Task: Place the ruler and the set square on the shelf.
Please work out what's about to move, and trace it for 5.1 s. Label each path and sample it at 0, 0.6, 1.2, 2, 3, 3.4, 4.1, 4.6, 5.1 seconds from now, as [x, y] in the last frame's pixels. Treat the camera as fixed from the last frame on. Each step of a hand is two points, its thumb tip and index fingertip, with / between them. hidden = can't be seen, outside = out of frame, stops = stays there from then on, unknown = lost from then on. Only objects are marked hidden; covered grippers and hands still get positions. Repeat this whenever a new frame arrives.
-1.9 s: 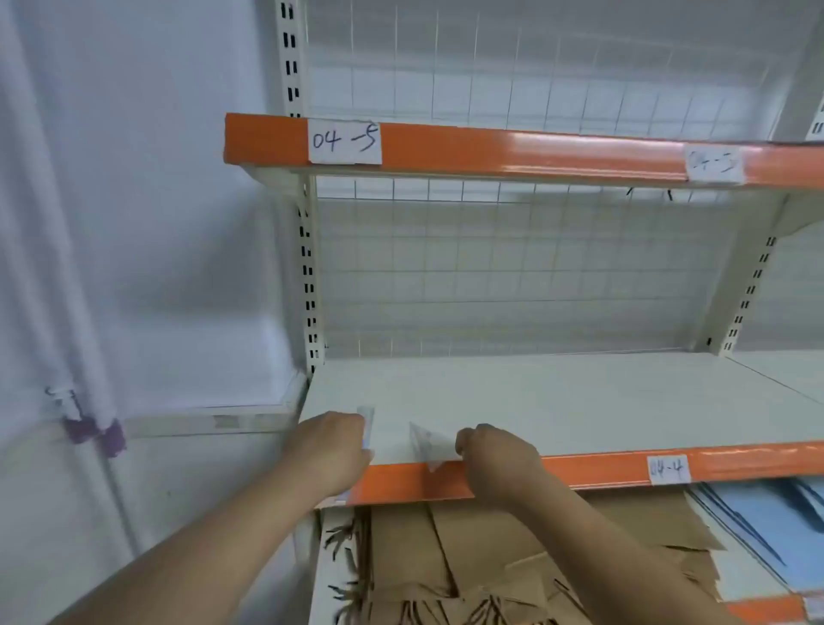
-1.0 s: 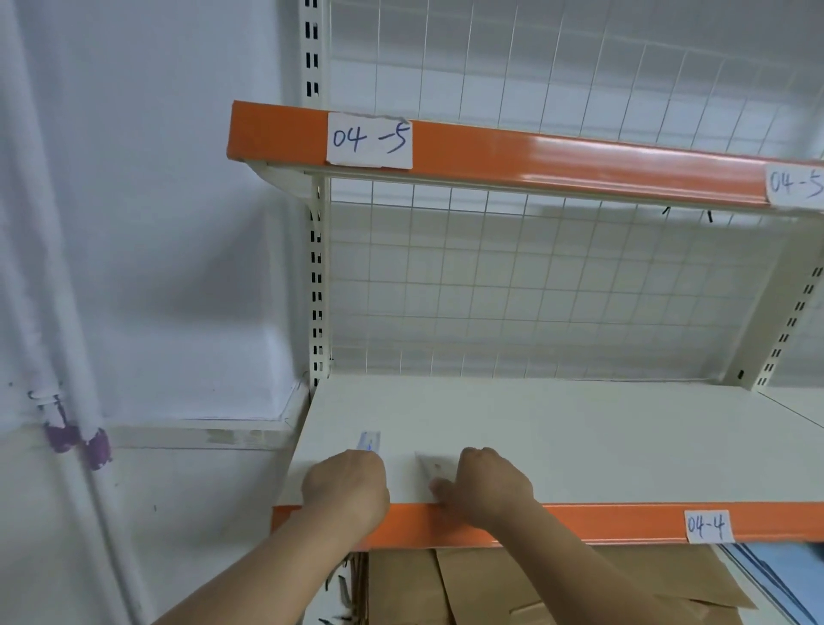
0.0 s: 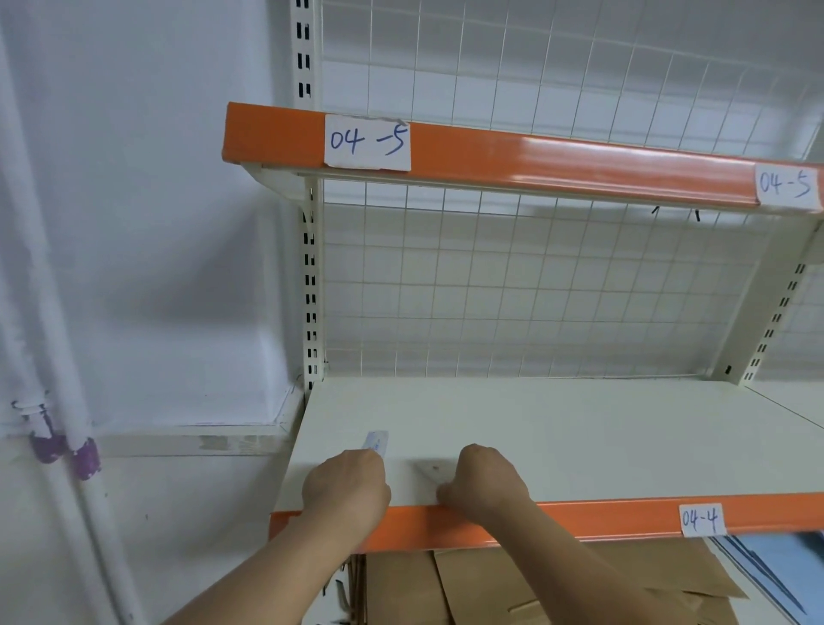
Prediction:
blue-printed clear ruler: [375, 445] [475, 449] [656, 486] outside outside outside outside outside outside
clear set square: [436, 472] [531, 482] [755, 553] outside outside outside outside outside outside
left hand: [361, 477]/[364, 488] [468, 468]/[453, 466] [656, 507]/[628, 500] outside outside outside outside outside outside
right hand: [451, 487]/[467, 482] [536, 495]/[565, 502] [759, 575]/[786, 585] outside outside outside outside outside outside

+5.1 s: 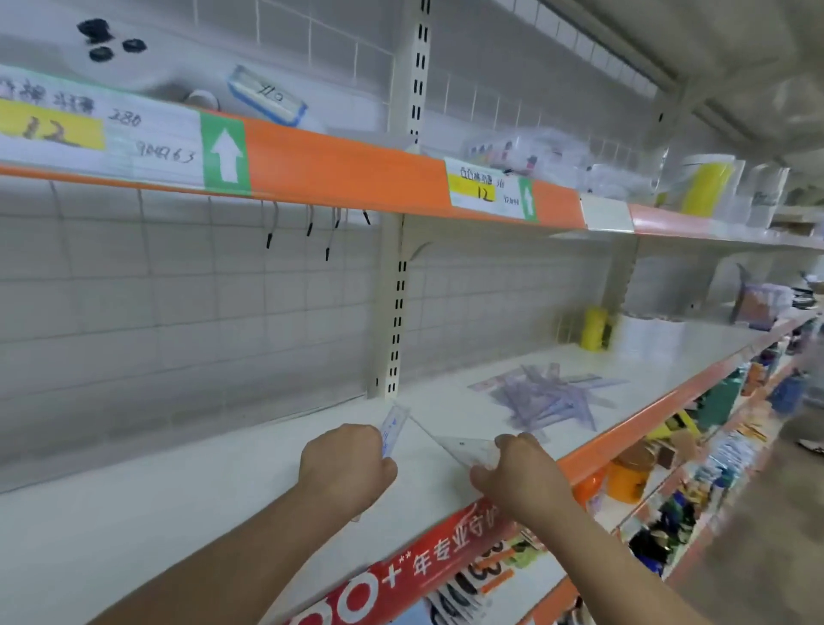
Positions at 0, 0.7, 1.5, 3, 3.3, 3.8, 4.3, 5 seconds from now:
blue-printed clear ruler: [391, 432] [302, 508] [232, 581] [206, 594] [200, 597] [201, 600] stops
clear set square: [472, 451] [401, 471] [394, 500] [393, 500] [387, 490] [365, 474] [341, 453] [328, 425]
left hand: [383, 450]/[370, 455] [270, 510]/[267, 482] [200, 593]/[186, 572] outside/[80, 578] outside/[78, 577] outside/[74, 580] outside/[77, 599] outside/[76, 612]
right hand: [473, 462]/[493, 463] [399, 488]/[398, 475] [401, 510]/[384, 470] [394, 501]/[397, 496] [395, 514]/[393, 493] [377, 487]/[372, 472] [354, 460]/[348, 450] [348, 427]/[337, 427]

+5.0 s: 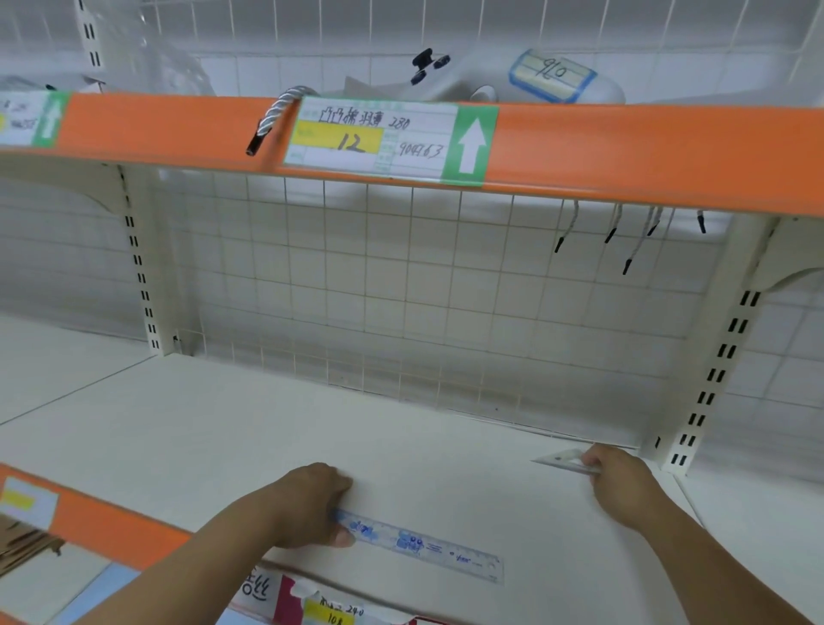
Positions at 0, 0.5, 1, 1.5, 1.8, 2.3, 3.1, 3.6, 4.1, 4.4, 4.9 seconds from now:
blue-printed clear ruler: [415, 544] [414, 544] [406, 537] [440, 523] [452, 518] [454, 508] [467, 456] [441, 439] stops
left hand: [355, 530]/[349, 489] [355, 530]/[348, 490] [356, 527]/[353, 481] [355, 531]/[333, 488] [354, 530]/[334, 493] [354, 528]/[330, 493] [408, 566]/[379, 493] [405, 569]/[379, 485] stops
right hand: [597, 477]/[584, 470] [608, 487]/[589, 479] [441, 549]/[447, 532] [500, 541]/[500, 540] [509, 539]/[502, 522] [510, 534]/[472, 506] [502, 467]/[500, 457] [475, 451]/[470, 445] [477, 447]/[471, 446] [478, 443]/[479, 446] [485, 438]/[466, 434]

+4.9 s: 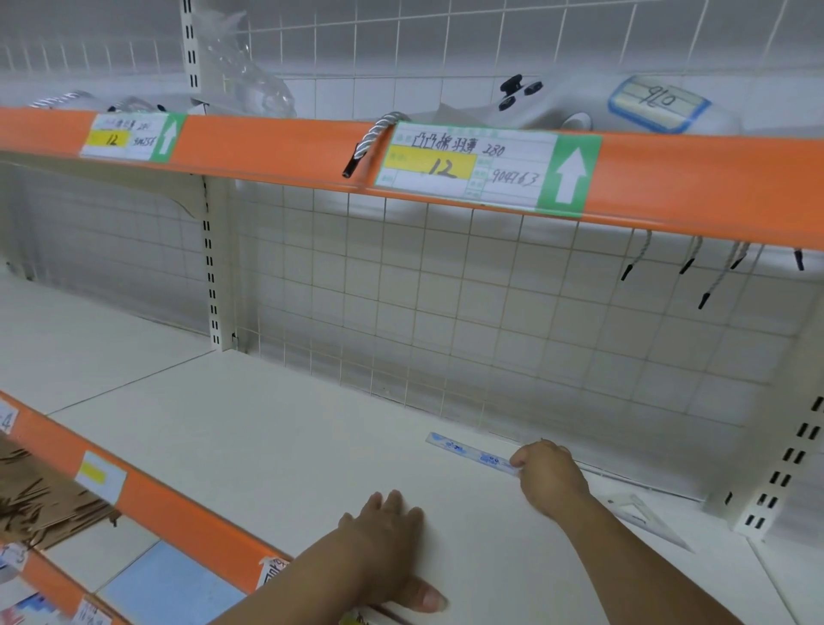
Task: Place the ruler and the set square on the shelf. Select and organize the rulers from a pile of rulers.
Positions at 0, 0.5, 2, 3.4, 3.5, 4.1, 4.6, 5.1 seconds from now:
left hand: [439, 600]/[418, 504] [441, 601]/[415, 507] outside outside outside outside outside outside
right hand: [530, 469]/[510, 461] [519, 461]/[512, 459] outside outside outside outside outside outside

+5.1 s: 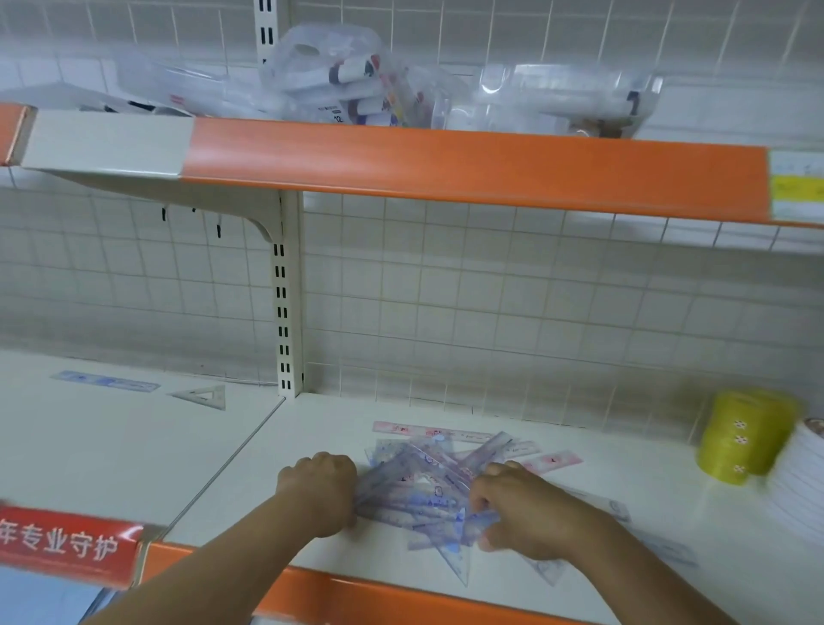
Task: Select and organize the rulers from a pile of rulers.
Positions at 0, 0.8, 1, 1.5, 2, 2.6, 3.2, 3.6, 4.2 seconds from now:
clear grayish ruler: [386, 473] [387, 475] [384, 478] [385, 479] [355, 464] [226, 466] [60, 481] outside outside
clear purple-tinted ruler: [457, 530] [456, 529] [455, 531] [458, 530] [434, 512] [349, 497] [267, 465] outside outside
left hand: [341, 495]/[336, 472] [339, 492]/[335, 476] [342, 495]/[334, 472] [340, 496]/[332, 482] [317, 477]/[305, 470] [169, 480]/[182, 472] outside/[31, 476] outside outside
right hand: [473, 529]/[463, 496] [471, 534]/[465, 503] [471, 534]/[465, 502] [472, 533]/[464, 501] [477, 511]/[475, 496] [416, 488]/[410, 480] [314, 471]/[326, 457] [15, 493]/[55, 454] outside

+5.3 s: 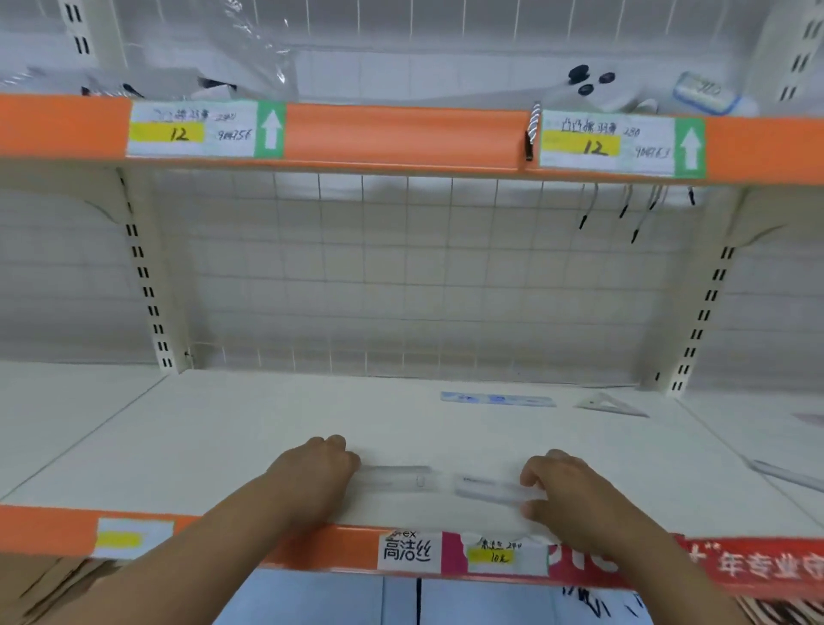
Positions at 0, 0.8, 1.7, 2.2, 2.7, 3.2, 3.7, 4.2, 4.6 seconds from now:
clear grayish ruler: [384, 478] [367, 484] [335, 486] [333, 472] [358, 439] [368, 395] [367, 390] [381, 391] [379, 393]
clear purple-tinted ruler: [501, 491] [486, 486] [460, 488] [460, 488] [460, 488] [460, 488] [460, 488] [460, 488] [507, 492]
left hand: [331, 472]/[349, 464] [333, 478]/[332, 481] [286, 498]/[262, 485] [287, 507]/[261, 490] [310, 500]/[278, 482] [307, 503]/[273, 480] [305, 501]/[276, 476] [308, 499]/[279, 476] [310, 499]/[279, 485]
right hand: [517, 496]/[513, 476] [492, 486]/[488, 463] [373, 482]/[379, 464] [376, 467]/[353, 449] [377, 451]/[384, 434] [386, 395]/[387, 390] [385, 392]/[384, 389] [416, 402]/[416, 404] [485, 475]/[493, 466]

